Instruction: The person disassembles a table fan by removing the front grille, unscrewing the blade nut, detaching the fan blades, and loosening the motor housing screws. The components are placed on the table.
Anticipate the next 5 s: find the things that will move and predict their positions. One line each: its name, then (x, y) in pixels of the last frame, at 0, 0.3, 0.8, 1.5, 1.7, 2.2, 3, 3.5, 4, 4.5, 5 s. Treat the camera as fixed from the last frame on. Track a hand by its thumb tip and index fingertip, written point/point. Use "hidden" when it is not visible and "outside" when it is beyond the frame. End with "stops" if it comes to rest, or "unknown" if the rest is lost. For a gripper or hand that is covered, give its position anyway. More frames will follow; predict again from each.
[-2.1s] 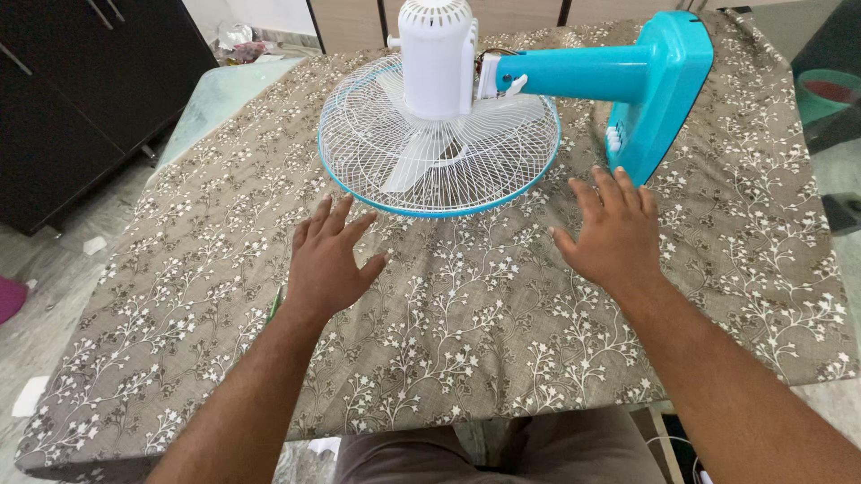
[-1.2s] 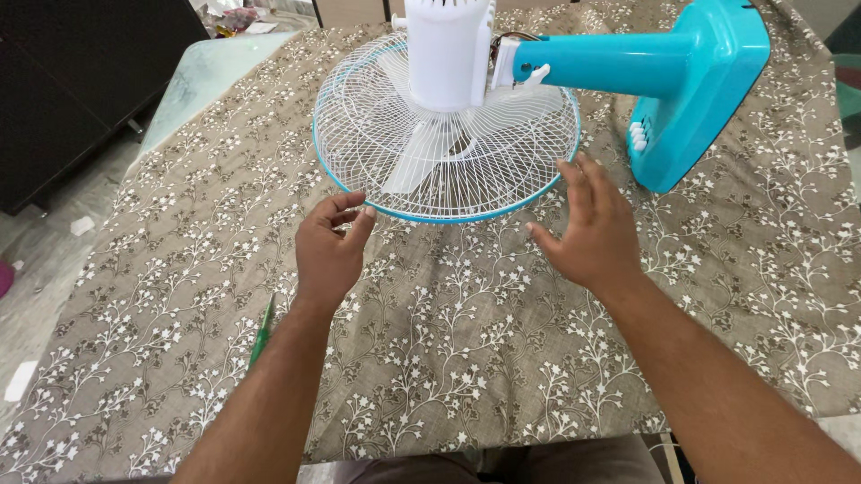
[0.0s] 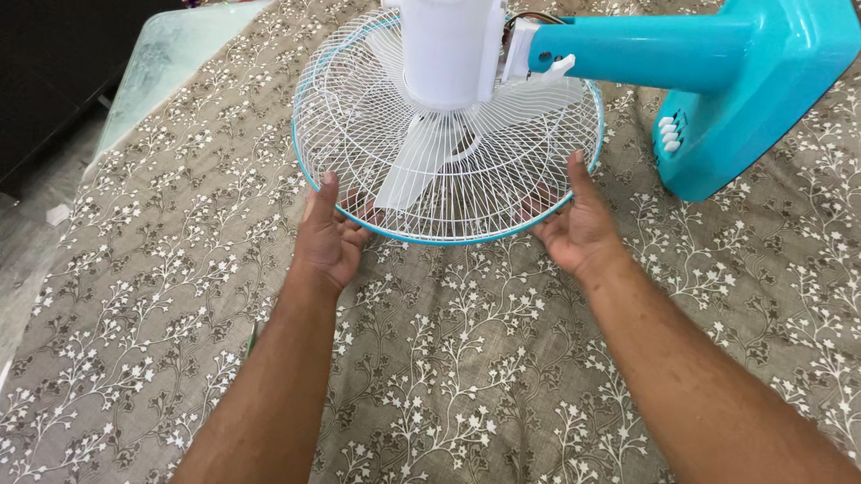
turquoise and white table fan: (506, 81) (504, 82) (500, 77) (494, 95) (492, 104) (489, 131) (496, 137) (499, 137) (502, 145) (507, 139) (509, 130)
white wire front grille: (448, 161) (447, 164) (442, 161) (432, 181) (431, 193) (429, 217) (437, 223) (437, 218) (437, 221) (442, 220) (442, 227)
left hand: (331, 176)/(334, 180) (342, 180)/(329, 170) (350, 185)/(302, 159) (361, 221)/(292, 217) (366, 239)/(293, 236) (370, 283)/(301, 266) (264, 254)/(263, 230) (265, 216)/(275, 201) (253, 207)/(258, 185) (271, 209)/(276, 175) (259, 205)/(266, 173)
right hand: (574, 156)/(545, 162) (545, 172)/(555, 150) (542, 174)/(560, 145) (566, 176)/(556, 155) (570, 179)/(553, 160) (566, 204)/(557, 187) (571, 203)/(607, 184) (602, 170)/(594, 160) (644, 160)/(594, 146) (610, 177)/(600, 143) (622, 178)/(607, 143)

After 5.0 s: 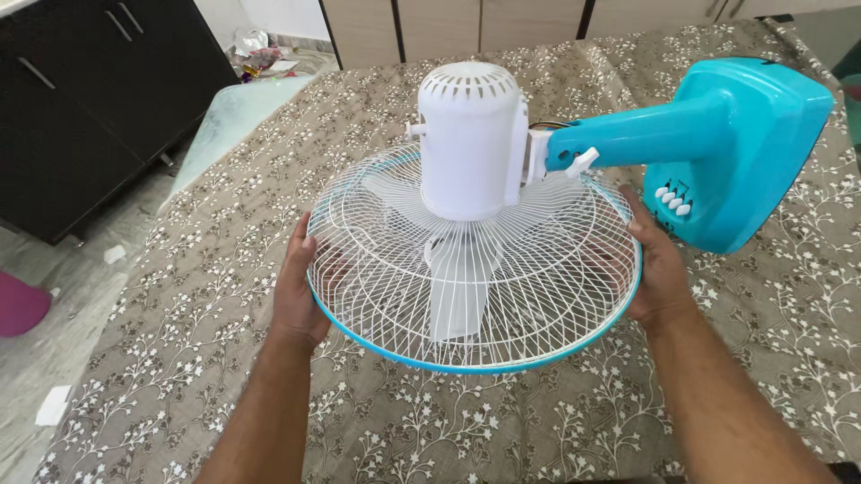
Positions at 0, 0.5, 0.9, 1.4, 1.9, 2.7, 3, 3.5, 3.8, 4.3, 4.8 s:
turquoise and white table fan: (527, 180) (534, 180) (538, 181) (539, 177) (542, 162) (554, 155) (553, 156) (555, 139) (557, 152) (524, 157) (501, 175)
white wire front grille: (467, 263) (471, 294) (471, 295) (469, 292) (486, 248) (499, 234) (500, 238) (508, 225) (512, 181) (458, 143) (434, 158)
left hand: (309, 240)/(315, 213) (285, 215)/(317, 211) (258, 233)/(290, 213) (350, 279)/(277, 213) (363, 251)/(264, 157) (376, 250)/(292, 168) (374, 241)/(342, 188) (375, 229)/(336, 179) (355, 221)/(304, 169) (317, 229)/(292, 204) (309, 244)/(305, 234)
right hand: (632, 223)/(619, 192) (651, 200)/(607, 188) (664, 201)/(619, 200) (681, 213)/(631, 201) (761, 189)/(671, 172) (620, 252)/(646, 210) (617, 257)/(645, 194) (665, 236)/(648, 177) (664, 216)/(674, 159) (635, 206)/(656, 143) (599, 216)/(619, 157)

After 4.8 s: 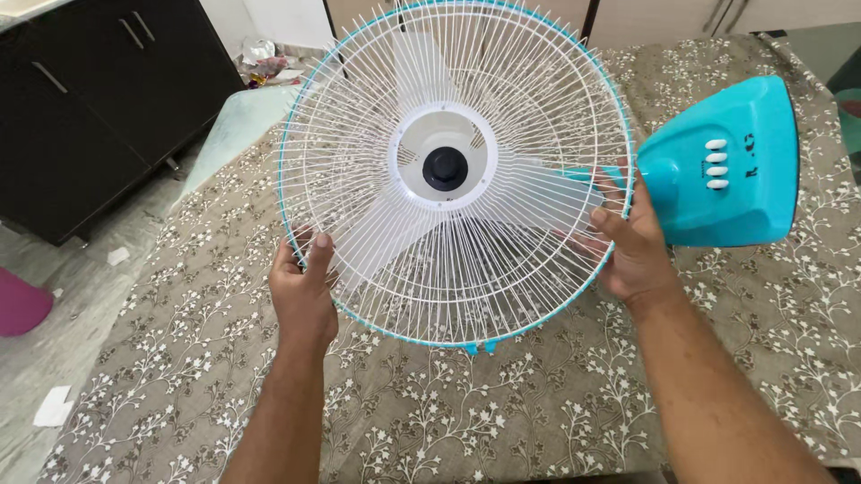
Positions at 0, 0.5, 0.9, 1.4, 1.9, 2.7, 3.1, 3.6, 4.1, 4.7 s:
turquoise and white table fan: (504, 175) (503, 190) stops
white wire front grille: (444, 157) (444, 185) (440, 190) (437, 183) stops
green screwdriver: hidden (281, 366) (281, 366) (285, 369) (288, 371) (472, 375) (545, 358) (536, 336) stops
left hand: (322, 240)/(317, 232) (332, 256)/(316, 237) (320, 289)/(344, 288) (306, 317)/(305, 309) (295, 379)/(283, 371) (463, 393)/(458, 379) (462, 363)/(453, 353) (462, 348)/(454, 347) (465, 353)/(461, 350) (465, 358)/(462, 354)
right hand: (596, 214)/(613, 161) (586, 235)/(605, 190) (607, 271)/(579, 273) (617, 275)/(587, 272) (478, 365)/(495, 381) (482, 389)/(476, 367) (552, 364)/(547, 348) (547, 342)/(542, 332) (542, 338)/(539, 336) (537, 343)/(536, 331)

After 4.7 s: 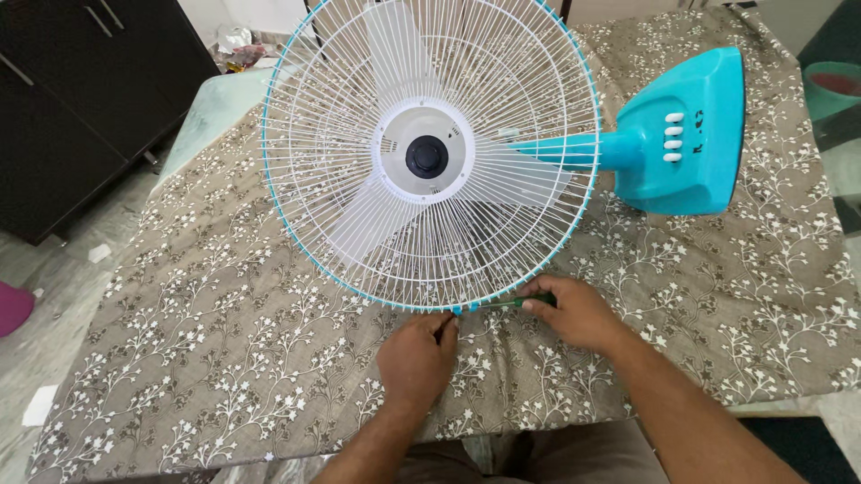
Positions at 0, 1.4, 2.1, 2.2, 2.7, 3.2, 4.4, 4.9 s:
right hand: (523, 307)/(523, 296) (511, 304)/(518, 303) (507, 313)/(515, 301) (510, 317)/(518, 305) (510, 315)/(516, 305) (513, 301)/(528, 316) (513, 304)/(519, 294) (511, 306)/(521, 297)

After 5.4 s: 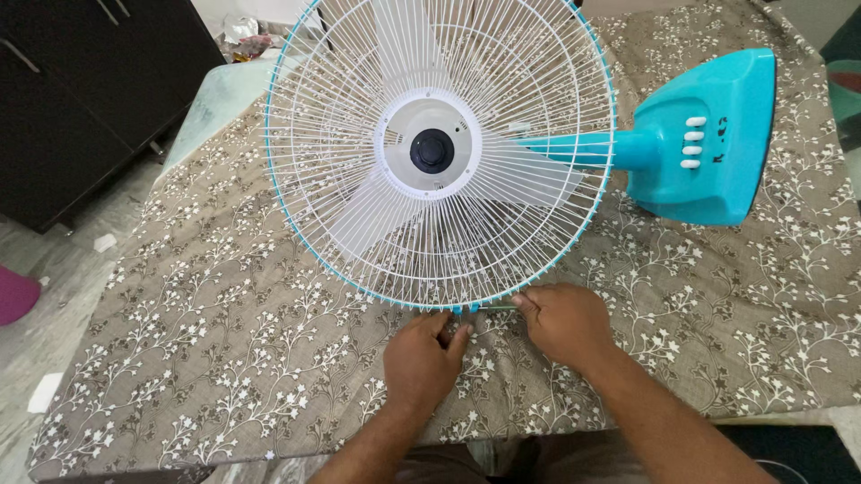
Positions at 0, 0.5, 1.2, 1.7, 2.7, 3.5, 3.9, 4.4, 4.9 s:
green screwdriver: (514, 308) (517, 306) (528, 319) (441, 354) (249, 341) (249, 341) (249, 341) (249, 341) hidden
left hand: (468, 332)/(450, 320) (470, 331)/(450, 317) (462, 324)/(453, 311) (413, 367)/(420, 348) (352, 302)/(340, 295) (397, 301)/(393, 288) (390, 302)/(385, 283) (390, 304)/(389, 293) (380, 316)/(387, 306)
right hand: (518, 302)/(530, 313) (520, 310)/(527, 299) (525, 321)/(536, 323) (431, 365)/(448, 352) (433, 354)/(441, 334) (404, 333)/(414, 306) (394, 335)/(412, 305) (393, 340)/(418, 310) (383, 378)/(416, 313)

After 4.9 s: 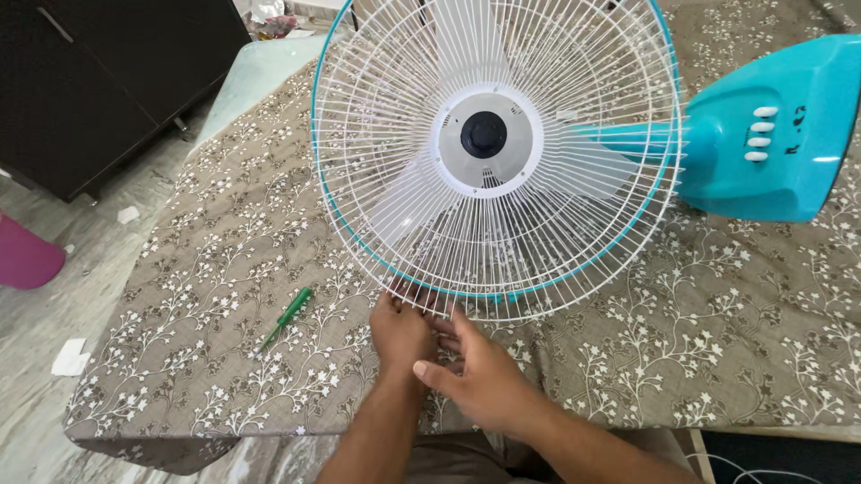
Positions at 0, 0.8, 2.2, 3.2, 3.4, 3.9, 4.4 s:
white wire front grille: (486, 141) (456, 164) (128, 216) (178, 323) (182, 321) (186, 318) (203, 296)
green screwdriver: hidden hidden (269, 327) (48, 385) (118, 376) (175, 348) (220, 283)
left hand: (412, 303)/(419, 293) (380, 274)/(360, 266) (262, 342)/(257, 337) (37, 403)/(54, 414) (118, 392)/(115, 398) (165, 363)/(166, 369) (251, 282)/(266, 310)
right hand: (418, 365)/(451, 302) (603, 247)/(622, 235) (316, 342)/(340, 294) (281, 406)/(265, 404) (292, 418)/(269, 402) (297, 418)/(281, 376) (489, 245)/(529, 223)

